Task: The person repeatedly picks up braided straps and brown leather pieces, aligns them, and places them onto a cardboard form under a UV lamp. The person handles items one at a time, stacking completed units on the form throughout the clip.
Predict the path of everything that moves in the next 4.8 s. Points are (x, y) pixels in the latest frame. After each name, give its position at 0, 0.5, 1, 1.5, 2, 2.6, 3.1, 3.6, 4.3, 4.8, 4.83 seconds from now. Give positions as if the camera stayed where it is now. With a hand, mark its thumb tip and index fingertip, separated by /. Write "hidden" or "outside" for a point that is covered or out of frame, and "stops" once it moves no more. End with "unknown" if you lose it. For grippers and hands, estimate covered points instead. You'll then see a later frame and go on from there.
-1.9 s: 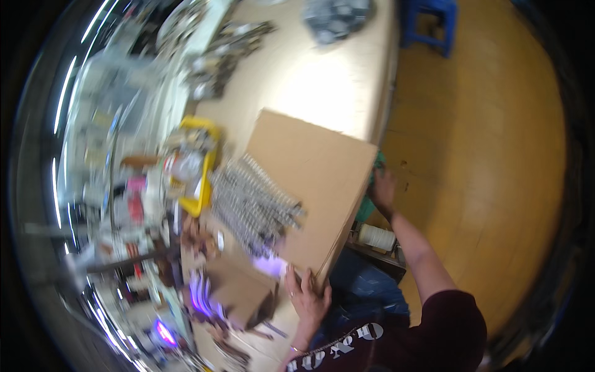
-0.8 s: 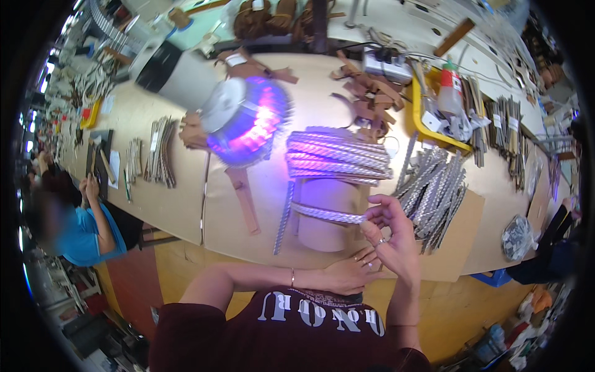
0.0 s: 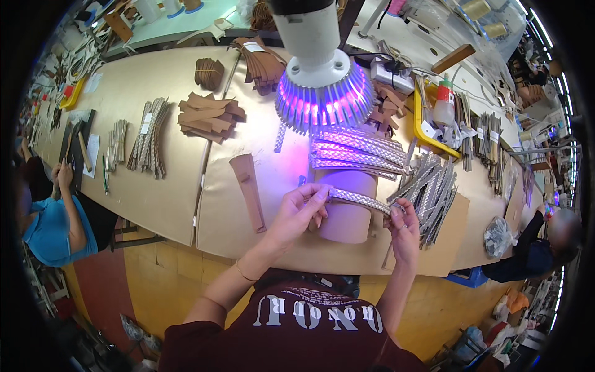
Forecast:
silver braided strap: (359, 199) (366, 163) (342, 161) (342, 161) hidden hidden hidden hidden hidden hidden hidden
silver braided strap with grey backing: hidden hidden hidden hidden (437, 215) (374, 190) (367, 207) (381, 240) (386, 247) stops
brown leather strip: (249, 191) (249, 191) (249, 191) (249, 191) (249, 191) (249, 191) (249, 191) (249, 191) (237, 189) (195, 226) (203, 230)
left hand: (322, 189)/(330, 190) (314, 150)/(317, 149) (287, 135)/(290, 129) (269, 174)/(273, 169) (257, 184)/(260, 177) (310, 183)/(319, 176) (303, 195)/(316, 192) (245, 177)/(242, 168) (214, 175)/(226, 178) (164, 193)/(189, 203) (182, 194)/(204, 205)
right hand: (394, 209)/(397, 199) (414, 174)/(428, 164) (400, 164)/(419, 160) (427, 203)/(438, 203) (441, 214)/(445, 201) (385, 186)/(396, 181) (393, 208)/(401, 197) (390, 225)/(408, 214) (237, 202)/(244, 171) (245, 227)/(250, 193) (251, 233)/(257, 197)

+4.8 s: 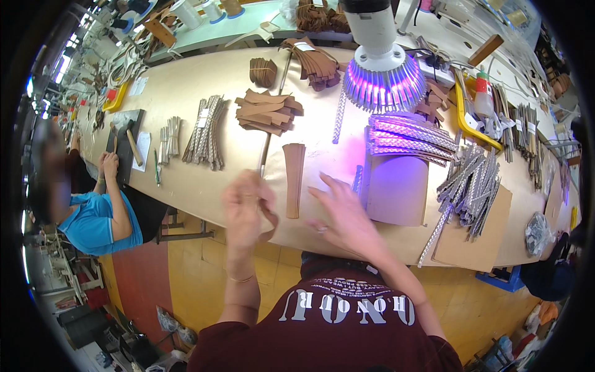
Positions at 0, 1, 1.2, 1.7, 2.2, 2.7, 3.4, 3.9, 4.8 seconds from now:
brown leather strip: (268, 213) (427, 185) (426, 186) (491, 198) (422, 199) (413, 177) (422, 174) (420, 175) (467, 196)
left hand: (249, 177)/(269, 190) (373, 177)/(389, 195) (379, 192)/(383, 199) (403, 262)/(408, 251) (406, 207)/(408, 196) (384, 180)/(376, 169) (372, 190)/(382, 184) (359, 183)/(366, 178) (442, 201)/(437, 192)
right hand: (309, 222)/(316, 188) (461, 191)/(458, 188) (461, 192)/(457, 189) (483, 201)/(482, 189) (409, 220)/(421, 163) (417, 190)/(427, 166) (448, 189)/(447, 176) (436, 194)/(442, 187) (444, 204)/(456, 196)

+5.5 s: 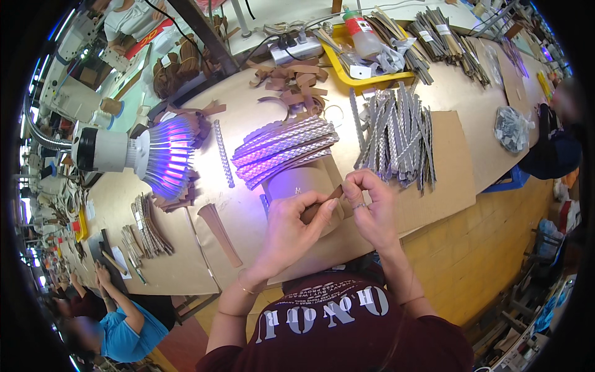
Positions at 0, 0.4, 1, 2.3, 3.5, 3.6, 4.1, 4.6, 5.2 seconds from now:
brown leather strip: (327, 199) (311, 190) (307, 183) (292, 188) stops
brown leather strip: (219, 234) (219, 234) (219, 234) (226, 235) (223, 245) (220, 240) (359, 265) (303, 245) (306, 203)
left hand: (330, 203)/(326, 205) (272, 207)/(277, 205) (270, 195)/(277, 199) (210, 228)/(203, 216) (213, 239)/(210, 226) (215, 236)/(212, 223) (199, 229)/(183, 224) (289, 238)/(296, 230) (282, 210)/(285, 206)
right hand: (346, 184)/(348, 183) (363, 162)/(358, 170) (362, 156)/(358, 165) (235, 239)/(233, 227) (224, 246)/(223, 240) (227, 254)/(223, 247) (363, 247)/(358, 236) (307, 246)/(297, 217) (329, 194)/(329, 169)

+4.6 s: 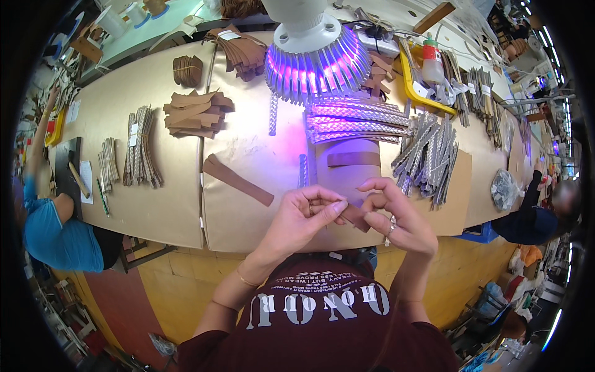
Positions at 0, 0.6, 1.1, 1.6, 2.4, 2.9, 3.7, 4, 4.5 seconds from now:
brown leather strip: (354, 216) (357, 178) (360, 187) (355, 180) stops
brown leather strip: (238, 181) (238, 181) (238, 181) (238, 181) (256, 178) (280, 221) (357, 210) (358, 200) (355, 200)
brown leather strip: hidden hidden hidden hidden (253, 182) (243, 187) (241, 170) stops
left hand: (340, 205)/(344, 200) (325, 176)/(324, 174) (330, 184)/(326, 184) (281, 174)/(274, 166) (238, 190)/(241, 181) (213, 168)/(216, 163) (337, 207)/(335, 198) (329, 199)/(322, 192) (323, 176)/(317, 166)
right hand: (362, 217)/(358, 186) (384, 177)/(389, 156) (388, 180)/(395, 157) (398, 171)/(411, 157) (251, 188)/(252, 175) (311, 236)/(318, 224) (371, 210)/(376, 186) (384, 192)/(393, 174) (395, 182)/(400, 169)

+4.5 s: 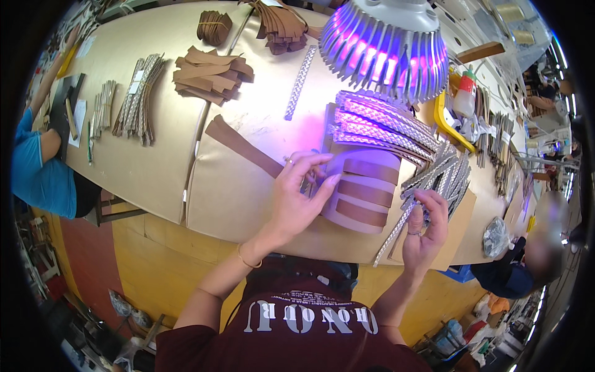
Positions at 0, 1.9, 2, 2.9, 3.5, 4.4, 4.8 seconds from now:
silver braided strap with grey backing: (395, 232) (408, 172) (405, 165) (336, 109) (330, 161) (362, 242) (324, 240)
left hand: (332, 179)/(329, 166) (368, 178)/(366, 132) (368, 164)/(361, 116) (259, 86)/(255, 60) (287, 133)/(299, 107) (352, 251)/(358, 246) (341, 263)/(355, 247)
right hand: (407, 206)/(415, 193) (427, 204)/(431, 207) (425, 194)/(429, 197) (384, 160)/(421, 122) (356, 246)/(412, 217) (399, 237)/(403, 234) (372, 243)/(379, 240)

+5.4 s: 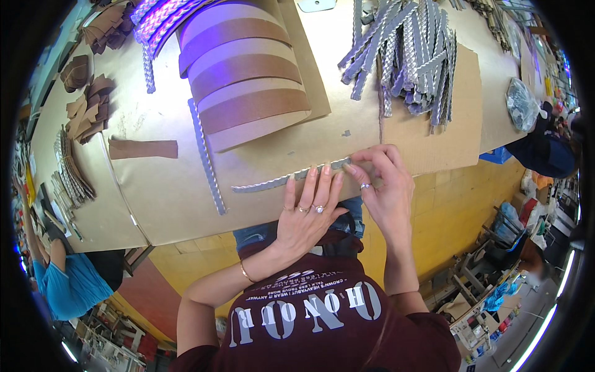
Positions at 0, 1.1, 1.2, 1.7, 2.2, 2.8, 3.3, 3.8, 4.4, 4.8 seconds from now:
silver braided strap with grey backing: (290, 178) (290, 174) (290, 173) (288, 175) (289, 175) (285, 176) (288, 174) (288, 174) (293, 168) (292, 163)
left hand: (338, 210)/(337, 174) (333, 195)/(338, 173) (330, 194)/(337, 171) (325, 194)/(340, 168) (323, 194)/(340, 168) (338, 200)/(319, 165) (342, 199)/(322, 162) (344, 196)/(331, 160) (299, 216)/(262, 176) (299, 201)/(285, 178)
right hand: (353, 165)/(358, 159) (344, 183)/(350, 180) (338, 186)/(345, 179) (335, 165)/(347, 147) (345, 167)/(358, 157) (339, 167)/(347, 157) (347, 159)/(367, 151) (353, 165)/(354, 150) (363, 183)/(349, 154) (359, 177)/(349, 150)

